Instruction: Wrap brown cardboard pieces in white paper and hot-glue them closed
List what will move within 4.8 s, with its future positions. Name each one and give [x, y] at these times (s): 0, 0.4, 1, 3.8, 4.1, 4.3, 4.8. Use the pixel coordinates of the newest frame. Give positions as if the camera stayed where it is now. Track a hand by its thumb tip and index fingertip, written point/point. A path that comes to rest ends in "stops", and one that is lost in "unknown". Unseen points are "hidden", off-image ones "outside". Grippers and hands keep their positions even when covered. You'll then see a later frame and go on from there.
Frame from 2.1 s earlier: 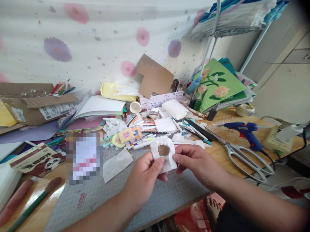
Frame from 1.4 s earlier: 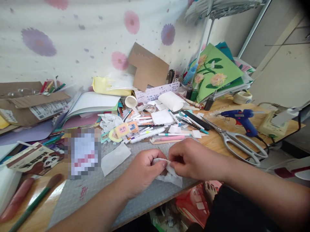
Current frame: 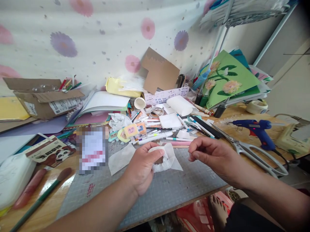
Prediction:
brown cardboard piece wrapped in white paper: [164, 159] [162, 154] [160, 150] [173, 154] stops
blue hot glue gun: [255, 129] [255, 129] [255, 129] [225, 154] [222, 153] [221, 154] [223, 153]
left hand: [167, 150]/[162, 150] [166, 151]/[161, 146] [154, 140]/[160, 135] [167, 152]/[173, 142] [169, 153]/[174, 144] [168, 153]/[172, 144] [168, 152]/[176, 144]
right hand: [190, 153]/[192, 156] [197, 159]/[196, 156] [200, 160]/[204, 169] [213, 167]/[208, 150] [210, 166]/[202, 151] [209, 166]/[200, 149] [212, 163]/[211, 160]

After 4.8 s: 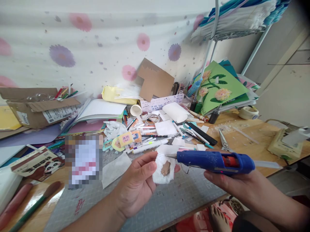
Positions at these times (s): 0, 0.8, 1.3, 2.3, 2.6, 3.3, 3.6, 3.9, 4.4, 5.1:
brown cardboard piece wrapped in white paper: [165, 166] [164, 165] [165, 166] [163, 163] [163, 164] [161, 161] [159, 160] [156, 156] [159, 159] [159, 162]
blue hot glue gun: [216, 162] [223, 162] [218, 162] [221, 166] [220, 165] [220, 165] [222, 166] [253, 128] [248, 134] [238, 145]
left hand: [159, 163]/[169, 154] [157, 161]/[165, 152] [157, 162]/[165, 152] [154, 159]/[160, 150] [155, 158]/[163, 149] [153, 155]/[160, 147] [152, 153]/[157, 145] [150, 151]/[155, 144] [150, 152]/[157, 148] [151, 154]/[160, 149]
right hand: [204, 174]/[203, 170] [210, 170]/[214, 175] [208, 171]/[202, 166] [213, 171]/[210, 172] [211, 172]/[210, 175] [211, 171]/[208, 171] [213, 174]/[211, 176] [245, 133]/[244, 136] unknown

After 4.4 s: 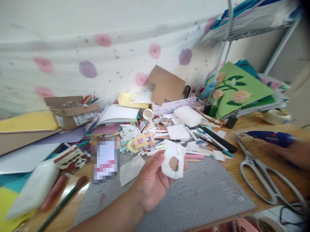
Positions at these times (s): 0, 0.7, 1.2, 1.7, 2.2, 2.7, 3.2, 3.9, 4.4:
brown cardboard piece wrapped in white paper: [173, 162] [174, 165] [172, 165] [173, 169] [170, 161] [168, 162] [168, 164] [172, 161] [173, 160]
blue hot glue gun: [274, 141] [263, 153] stops
left hand: [165, 154]/[171, 151] [166, 156]/[174, 153] [166, 154]/[175, 152] [166, 156]/[174, 152] [157, 148]/[170, 147] [176, 162]/[174, 154] [178, 164]/[175, 155] [183, 171]/[177, 156] [180, 170]/[167, 144]

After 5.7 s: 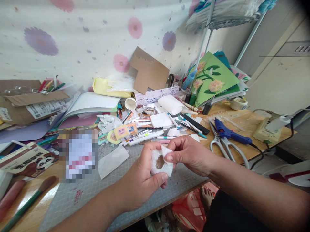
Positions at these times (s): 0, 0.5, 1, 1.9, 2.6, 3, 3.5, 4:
brown cardboard piece wrapped in white paper: [162, 162] [163, 166] [164, 172] [158, 157] [159, 150] [158, 151] stops
left hand: [166, 173]/[164, 152] [165, 178]/[167, 161] [162, 184]/[165, 174] [163, 167]/[164, 154] [160, 156]/[161, 153] [160, 156]/[158, 156] [163, 161]/[163, 149] [160, 164]/[168, 155]
right hand: [165, 159]/[172, 158] [168, 159]/[170, 159] [167, 161]/[172, 164] [163, 160]/[161, 152] [164, 155]/[166, 154] [159, 155]/[164, 154] [163, 153]/[167, 154] [164, 150]/[169, 158]

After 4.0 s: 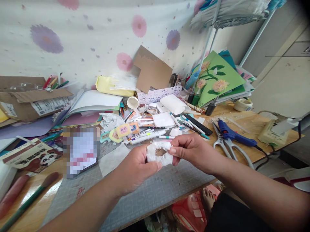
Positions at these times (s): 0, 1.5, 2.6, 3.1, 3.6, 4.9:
brown cardboard piece wrapped in white paper: [160, 152] [161, 144] [155, 146] [154, 143] [157, 145] [158, 148]
blue hot glue gun: [232, 135] [232, 135] [232, 135] [230, 140] [226, 152] [217, 153]
left hand: [163, 164]/[171, 155] [154, 144]/[160, 139] [149, 153]/[154, 133] [150, 150]/[151, 128] [160, 163]/[154, 130] [164, 168]/[156, 134]
right hand: [167, 150]/[172, 158] [168, 143]/[172, 154] [238, 125]/[240, 132] unknown

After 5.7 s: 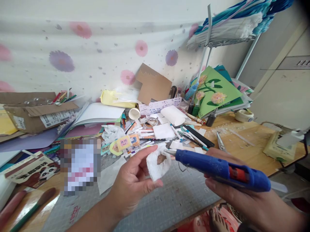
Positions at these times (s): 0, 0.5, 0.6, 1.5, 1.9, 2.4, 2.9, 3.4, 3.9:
blue hot glue gun: [223, 170] [220, 171] [219, 166] [218, 169] [218, 169] [225, 165] [227, 173] [236, 166] [218, 167]
left hand: [162, 183]/[156, 148] [162, 182]/[155, 148] [163, 184]/[156, 150] [162, 180]/[154, 147] [161, 176]/[153, 145] [159, 181]/[152, 149] [159, 187]/[154, 151] [157, 190]/[152, 148] [157, 188]/[152, 147]
right hand: [206, 176]/[204, 179] [204, 177]/[209, 186] [205, 174]/[210, 182] [205, 179]/[197, 172] [205, 181]/[196, 170] [213, 182]/[212, 182] [217, 186]/[206, 163] [221, 183]/[215, 177] [211, 189]/[215, 195]

